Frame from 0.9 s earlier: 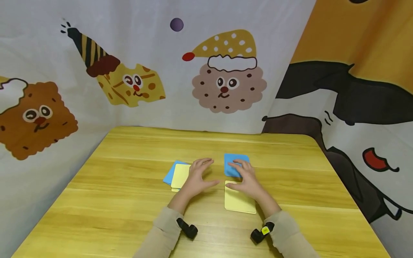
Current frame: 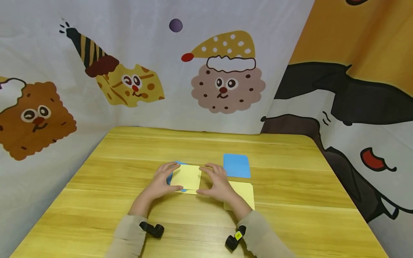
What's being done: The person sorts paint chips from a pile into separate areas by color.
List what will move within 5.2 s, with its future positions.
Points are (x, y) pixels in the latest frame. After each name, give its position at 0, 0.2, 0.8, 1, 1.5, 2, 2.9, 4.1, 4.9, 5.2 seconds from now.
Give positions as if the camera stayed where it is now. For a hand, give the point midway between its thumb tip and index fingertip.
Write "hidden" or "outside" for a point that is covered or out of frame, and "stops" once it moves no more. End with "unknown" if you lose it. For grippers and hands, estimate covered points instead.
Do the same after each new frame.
yellow paint chip: (186, 177) (186, 177) (185, 175) (186, 176) (186, 177) (190, 177) (213, 185) (239, 196) stops
left hand: (182, 177) (180, 177) (182, 178) (182, 178) (183, 178) (187, 179) (208, 187) (232, 199) (228, 194) (219, 188)
right hand: (199, 180) (195, 180) (192, 179) (192, 179) (192, 180) (198, 180) (222, 190) (248, 201) (243, 199) (235, 196)

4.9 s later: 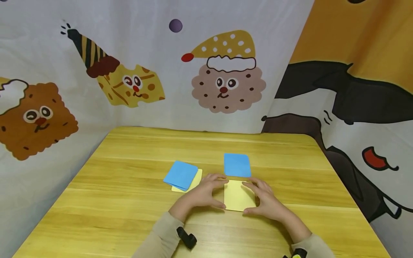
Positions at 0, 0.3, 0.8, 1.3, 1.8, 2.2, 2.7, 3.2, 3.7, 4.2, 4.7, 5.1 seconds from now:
blue paint chip: (181, 175) (181, 175) (181, 175) (181, 175) (181, 175) (180, 178) (180, 177) (179, 176) (179, 176) (182, 174) (192, 173) (205, 170)
left hand: (229, 194) (220, 187) (202, 177) (185, 171) (180, 169) (178, 171) (180, 174) (180, 174) (180, 175) (183, 173) (193, 173) (205, 171)
right hand: (244, 199) (236, 196) (218, 190) (203, 184) (192, 180) (190, 177) (189, 179) (188, 178) (188, 178) (191, 176) (202, 175) (214, 173)

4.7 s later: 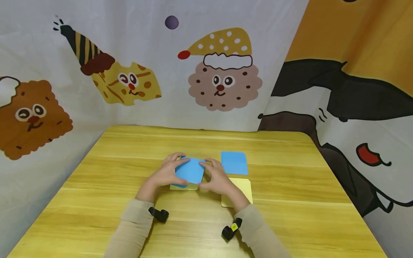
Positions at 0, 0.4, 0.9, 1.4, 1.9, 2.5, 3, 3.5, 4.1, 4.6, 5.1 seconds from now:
blue paint chip: (190, 171) (202, 168) (219, 166) (231, 163) (234, 163) stops
left hand: (190, 171) (202, 169) (219, 167) (231, 163) (233, 163) (234, 164) (233, 161) (229, 165) (212, 165) (194, 168) (180, 170)
right hand: (199, 173) (211, 171) (229, 169) (238, 165) (241, 163) unknown

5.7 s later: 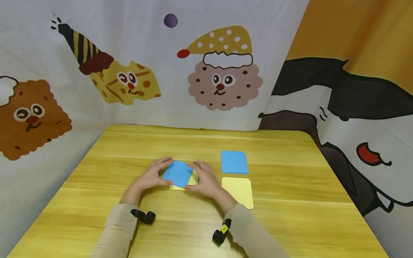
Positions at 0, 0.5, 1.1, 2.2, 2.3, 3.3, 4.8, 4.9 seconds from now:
blue paint chip: (177, 173) (177, 174) (178, 175) (194, 171) (199, 170) (229, 163) (234, 162) (234, 162)
left hand: (175, 172) (175, 175) (176, 175) (191, 172) (196, 172) (226, 164) (233, 163) (233, 163)
right hand: (186, 176) (184, 178) (185, 178) (203, 174) (208, 174) (237, 166) (242, 164) (242, 164)

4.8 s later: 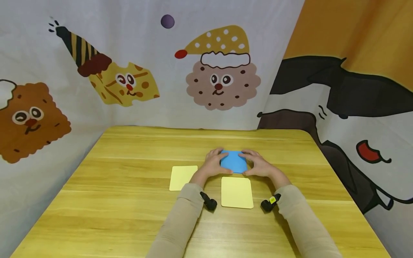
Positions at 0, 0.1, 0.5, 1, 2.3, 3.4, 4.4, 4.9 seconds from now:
yellow paint chip: (183, 178) (183, 178) (183, 178) (183, 178) (183, 178) (182, 177) (186, 177) (196, 180)
left hand: (232, 162) (232, 162) (231, 162) (230, 166) (189, 177) (179, 180) (183, 180) (194, 183)
right hand: (241, 164) (241, 163) (239, 164) (235, 166) (204, 181) (190, 181) (195, 180) (206, 183)

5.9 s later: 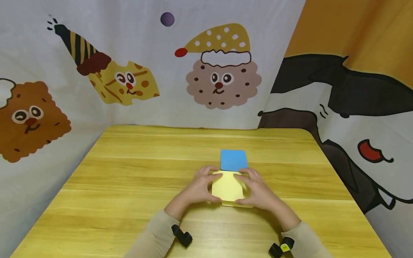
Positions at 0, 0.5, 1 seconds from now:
yellow paint chip: (227, 186) (235, 190) (237, 192)
left hand: (224, 188) (231, 191) (234, 193)
right hand: (235, 189) (242, 192) (245, 195)

